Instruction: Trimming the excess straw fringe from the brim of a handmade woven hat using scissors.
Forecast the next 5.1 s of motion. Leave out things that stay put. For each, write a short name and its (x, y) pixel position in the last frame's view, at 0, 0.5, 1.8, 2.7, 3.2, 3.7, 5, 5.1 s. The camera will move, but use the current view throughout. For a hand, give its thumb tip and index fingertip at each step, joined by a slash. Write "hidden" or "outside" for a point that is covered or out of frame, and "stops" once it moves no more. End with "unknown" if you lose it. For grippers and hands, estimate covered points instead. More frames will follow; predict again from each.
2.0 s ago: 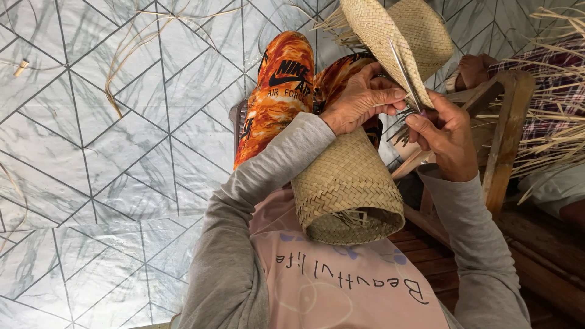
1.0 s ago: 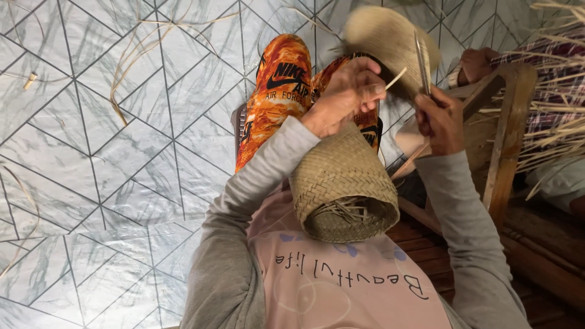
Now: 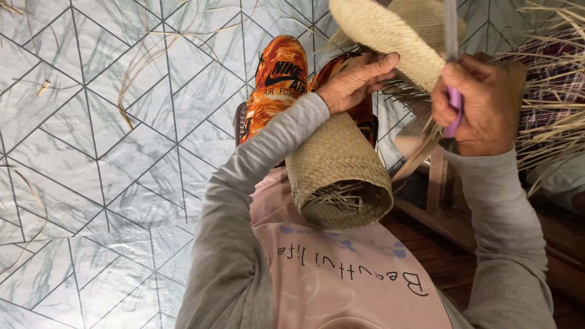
woven straw hat: (407, 37) (405, 33) (373, 33) (370, 34) (364, 31) (363, 28) (369, 38) (368, 39)
purple-handled cutting blade: (452, 62) (426, 91) (378, 82) (371, 77) (368, 69) (371, 68) (380, 75) (379, 74)
bunch of straw trimmings: hidden (408, 105) (369, 104) (364, 89) (361, 79) (363, 73) (366, 73) (368, 69)
left hand: (391, 67)/(399, 56) (366, 36)/(386, 41) (385, 94)/(389, 92) (379, 86)/(382, 93) (377, 83)/(380, 92) (375, 79)/(376, 94) (367, 77)/(371, 92) (368, 72)/(375, 88)
right hand: (449, 70)/(441, 69) (429, 122)/(422, 87) (389, 111)/(384, 79) (374, 100)/(375, 68) (373, 100)/(373, 69) (378, 95)/(374, 70) (382, 96)/(379, 78) (381, 96)/(378, 79)

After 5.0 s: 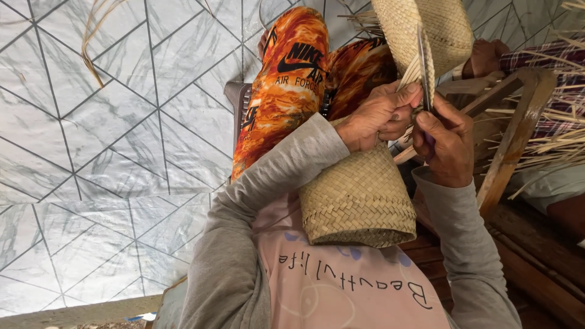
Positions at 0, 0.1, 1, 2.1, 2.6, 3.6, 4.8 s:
woven straw hat: (422, 35) (420, 36) (418, 69) (419, 62) (422, 55) (427, 51) (419, 51)
purple-handled cutting blade: (425, 84) (423, 82) (418, 87) (415, 77) (421, 74) (426, 78) (414, 80)
bunch of straw trimmings: (409, 79) (411, 74) (399, 81) (402, 84) (409, 82) (410, 93) (401, 90)
left hand: (408, 84)/(409, 104) (411, 79)/(414, 99) (404, 79)/(406, 86) (408, 84)/(415, 90) (410, 80)/(407, 91) (412, 92)/(408, 99) (405, 94)/(409, 97)
right hand: (422, 112)/(421, 87) (420, 111)/(419, 87) (412, 107)/(409, 80) (410, 98)/(409, 69) (417, 97)/(411, 77) (424, 109)/(418, 93) (415, 109)/(408, 81)

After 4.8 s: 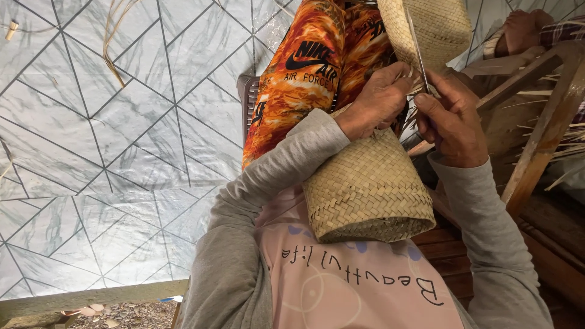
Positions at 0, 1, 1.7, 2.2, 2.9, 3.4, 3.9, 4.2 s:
woven straw hat: (426, 32) (435, 34) (430, 30) (431, 32) (481, 62) (477, 94) (498, 108) (481, 69)
purple-handled cutting blade: (420, 66) (438, 74) (429, 67) (431, 85) (526, 80) (530, 132) (567, 148) (572, 150)
bunch of straw trimmings: (409, 77) (409, 75) (413, 79) (411, 68) (478, 313) hidden hidden hidden
left hand: (413, 80)/(418, 84) (409, 75)/(413, 64) (414, 79)/(418, 82) (411, 69)/(415, 70) (448, 288)/(464, 292) (398, 234)/(416, 223) (415, 199)/(431, 190) (424, 102)/(434, 36)
right hand: (421, 98)/(415, 67) (440, 100)/(426, 81) (430, 97)/(425, 68) (431, 102)/(427, 85) (516, 96)/(518, 71) (535, 98)/(539, 88) (566, 128)/(568, 136) (559, 170)/(552, 125)

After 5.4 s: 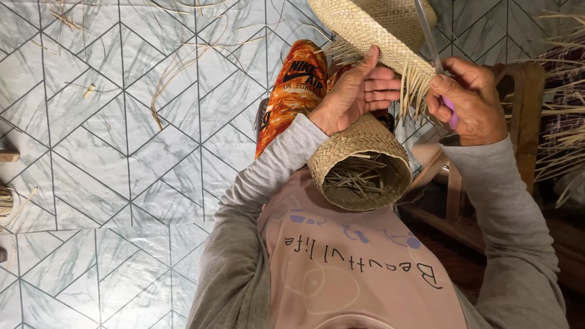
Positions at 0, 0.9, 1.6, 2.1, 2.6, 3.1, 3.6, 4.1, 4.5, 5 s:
woven straw hat: (379, 27) (364, 37) (376, 40) (373, 44) (374, 39) (376, 40) (382, 41) (382, 40) (388, 38) (385, 48)
purple-handled cutting blade: (437, 62) (412, 69) (387, 73) (382, 70) (381, 68) (390, 69) (385, 76) (383, 70) (410, 75) (390, 73)
bunch of straw trimmings: (413, 91) (395, 101) (381, 98) (377, 95) (378, 89) (375, 89) (380, 97) (380, 99) (383, 90) hidden
left hand: (370, 54)/(390, 75) (405, 88)/(407, 83) (395, 89)/(397, 84) (389, 81)/(391, 87) (387, 80)/(390, 92) (375, 69)/(392, 84) (384, 84)/(392, 70) (385, 84)/(392, 88) (376, 94)/(386, 97) (397, 209)/(405, 207)
right hand: (436, 82)/(429, 77) (415, 95)/(399, 69) (398, 103)/(387, 72) (394, 100)/(380, 75) (394, 100)/(384, 80) (400, 102)/(392, 75) (394, 109)/(386, 77) (393, 101)/(387, 72) (416, 98)/(411, 90) (393, 103)/(389, 92)

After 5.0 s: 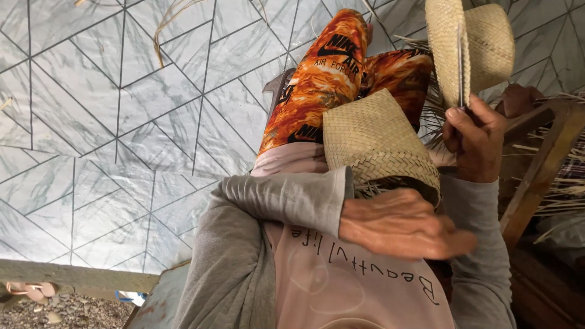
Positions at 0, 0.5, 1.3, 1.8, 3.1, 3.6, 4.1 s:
woven straw hat: (468, 50) (472, 53) (463, 37) (447, 32) (437, 24) stops
purple-handled cutting blade: (462, 80) (471, 78) (474, 79) (459, 93) (441, 91) (436, 85) (439, 76)
bunch of straw trimmings: hidden hidden hidden (442, 105) (420, 97) (418, 96) (425, 86)
left hand: (437, 234)/(451, 237) (419, 220)/(422, 215) (422, 44)/(440, 50) (422, 46)/(435, 63) (443, 97)/(439, 105) (435, 94)/(438, 100) (439, 88)/(442, 101)
right hand: (453, 115)/(450, 101) (461, 105)/(459, 89) (474, 127)/(477, 81) (458, 126)/(454, 96) (443, 122)/(446, 82) (434, 113)/(442, 70) (435, 109)/(444, 74)

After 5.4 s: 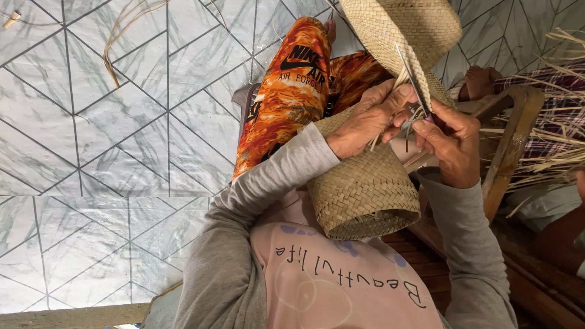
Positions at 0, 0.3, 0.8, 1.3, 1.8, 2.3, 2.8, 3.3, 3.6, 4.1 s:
woven straw hat: (404, 35) (406, 37) (405, 40) (416, 41) (414, 40) (410, 42) (409, 45) (406, 48) (410, 50) (413, 49)
purple-handled cutting blade: (416, 90) (413, 93) (416, 98) (421, 98) (420, 99) (418, 89) (417, 93) (419, 98) stops
bunch of straw trimmings: (396, 93) (399, 91) (399, 91) (407, 91) (410, 101) (408, 103) (408, 107) (408, 113) stops
left hand: (406, 91)/(413, 102) (404, 89)/(407, 105) (401, 91)/(401, 108) (405, 92)/(410, 104) (408, 98)/(410, 112) (409, 99)/(408, 114) (409, 104)/(408, 113) (407, 106)/(409, 117) (410, 109)/(415, 116) (413, 112)/(418, 118)
right hand: (417, 127)/(421, 96) (415, 131)/(420, 97) (415, 130)/(416, 99) (419, 131)/(416, 100) (415, 124)/(410, 94) (422, 123)/(416, 92) (421, 127)/(414, 94) (425, 129)/(413, 101) (425, 131)/(412, 97) (422, 127)/(410, 105)

